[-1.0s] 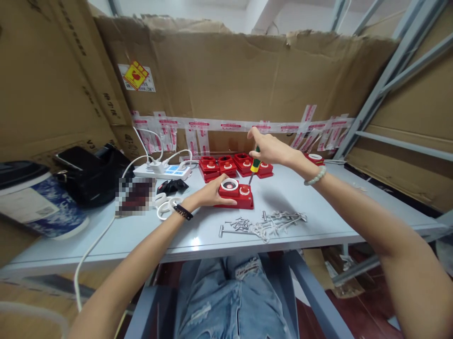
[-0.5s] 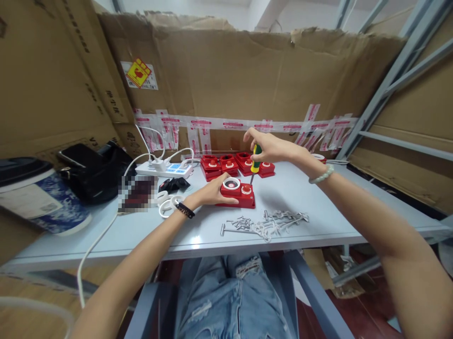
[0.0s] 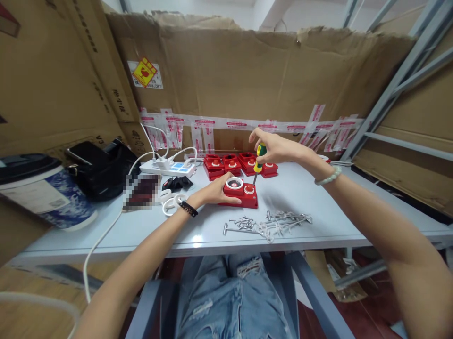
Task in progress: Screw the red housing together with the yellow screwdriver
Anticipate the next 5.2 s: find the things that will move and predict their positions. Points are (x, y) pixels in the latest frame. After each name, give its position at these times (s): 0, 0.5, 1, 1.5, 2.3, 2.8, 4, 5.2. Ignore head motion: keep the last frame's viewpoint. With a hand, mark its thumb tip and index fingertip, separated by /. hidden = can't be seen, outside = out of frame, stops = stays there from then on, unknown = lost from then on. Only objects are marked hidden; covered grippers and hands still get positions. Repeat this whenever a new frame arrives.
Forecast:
yellow and green screwdriver: (258, 165) (259, 164) (260, 164) (260, 163) (261, 159) (280, 195) (271, 187) (258, 181)
right hand: (257, 161)/(250, 146) (256, 156)/(257, 149) (258, 156)/(255, 143) (259, 159)/(258, 146) (262, 150)/(259, 133) (249, 182)/(260, 187) (251, 159)/(260, 170) (248, 156)/(261, 164)

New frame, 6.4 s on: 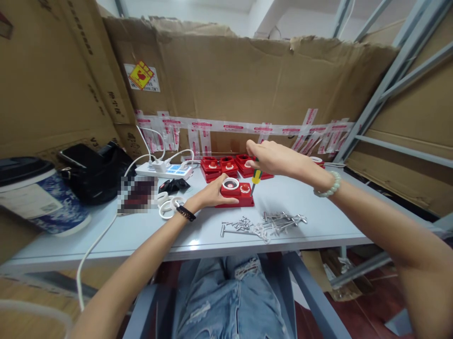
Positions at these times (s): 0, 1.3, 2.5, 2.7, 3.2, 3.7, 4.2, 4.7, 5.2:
yellow and green screwdriver: (257, 175) (258, 174) (259, 172) (259, 173) (263, 169) (278, 214) (278, 226) (279, 204) (281, 192)
red housing cover: (238, 191) (238, 191) (238, 191) (238, 191) (238, 191) (238, 191) (238, 191) (238, 188) (250, 162)
white plastic ring: (231, 184) (231, 184) (231, 184) (231, 184) (231, 184) (231, 184) (231, 184) (231, 180) (248, 150)
left hand: (238, 202)/(234, 184) (237, 202)/(235, 182) (237, 202)/(234, 183) (238, 202)/(234, 182) (237, 202)/(233, 184) (238, 202)/(233, 183) (237, 201)/(231, 183) (238, 198)/(232, 181) (231, 185)/(228, 172)
right hand: (249, 163)/(252, 158) (255, 166)/(256, 161) (256, 159)/(254, 146) (257, 166)/(253, 159) (261, 148)/(252, 140) (249, 194)/(258, 200) (249, 211)/(252, 211) (246, 195)/(245, 173) (252, 174)/(259, 171)

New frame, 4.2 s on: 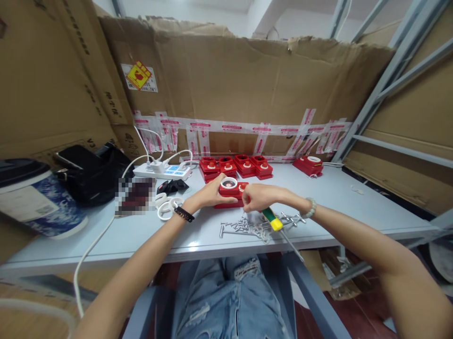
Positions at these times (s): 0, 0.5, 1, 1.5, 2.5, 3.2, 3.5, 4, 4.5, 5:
yellow and green screwdriver: (277, 226) (278, 204) (280, 193) (281, 195) (276, 203) (281, 199) (280, 205) (263, 199) (260, 186) (261, 192)
red housing cover: (235, 191) (237, 188) (249, 163) (250, 164) (240, 171) (242, 175) (244, 174) (234, 154) (232, 155) (230, 160)
white plastic ring: (229, 183) (229, 181) (247, 151) (248, 154) (238, 163) (232, 173) (231, 173) (221, 152) (222, 158) (221, 163)
small black plastic insert: hidden hidden (232, 187) (226, 174) hidden hidden hidden hidden hidden hidden
left hand: (236, 201)/(230, 184) (237, 198)/(230, 181) (229, 185)/(227, 172) (224, 177)/(223, 172) (217, 177)/(216, 161) (233, 181)/(233, 163) (237, 182)/(233, 165) (222, 151)/(224, 157) (225, 167)/(213, 151) (224, 166)/(214, 157)
right hand: (248, 211)/(251, 211) (245, 196)/(244, 173) (251, 174)/(258, 171) (252, 177)/(263, 172) (246, 188)/(248, 171) (253, 161)/(259, 175) (251, 161)/(259, 172) (234, 166)/(242, 171) (238, 165)/(246, 167) (236, 172)/(243, 173)

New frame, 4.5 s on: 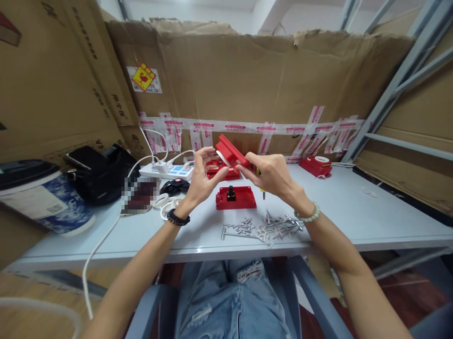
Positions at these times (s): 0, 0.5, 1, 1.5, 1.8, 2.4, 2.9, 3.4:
yellow and green screwdriver: (262, 187) (262, 194) (262, 196) (263, 195) (264, 193) (267, 181) (278, 190) (287, 195)
red housing cover: (233, 155) (231, 160) (230, 165) (230, 164) (232, 163) (240, 154) (244, 161) (239, 190)
white plastic ring: (222, 158) (221, 164) (220, 171) (220, 167) (221, 167) (206, 174) (197, 201) hidden
left hand: (226, 168)/(213, 152) (224, 166)/(214, 158) (215, 162)/(223, 170) (232, 176)/(215, 157) (228, 169)/(221, 165) (205, 167)/(213, 170) (203, 193)/(200, 168) (235, 198)/(242, 176)
right hand: (238, 166)/(248, 168) (237, 173)/(244, 174) (236, 177)/(246, 178) (238, 176)/(246, 177) (240, 175)/(249, 175) (249, 167)/(258, 170) (256, 157)/(256, 160) (251, 171)/(251, 163)

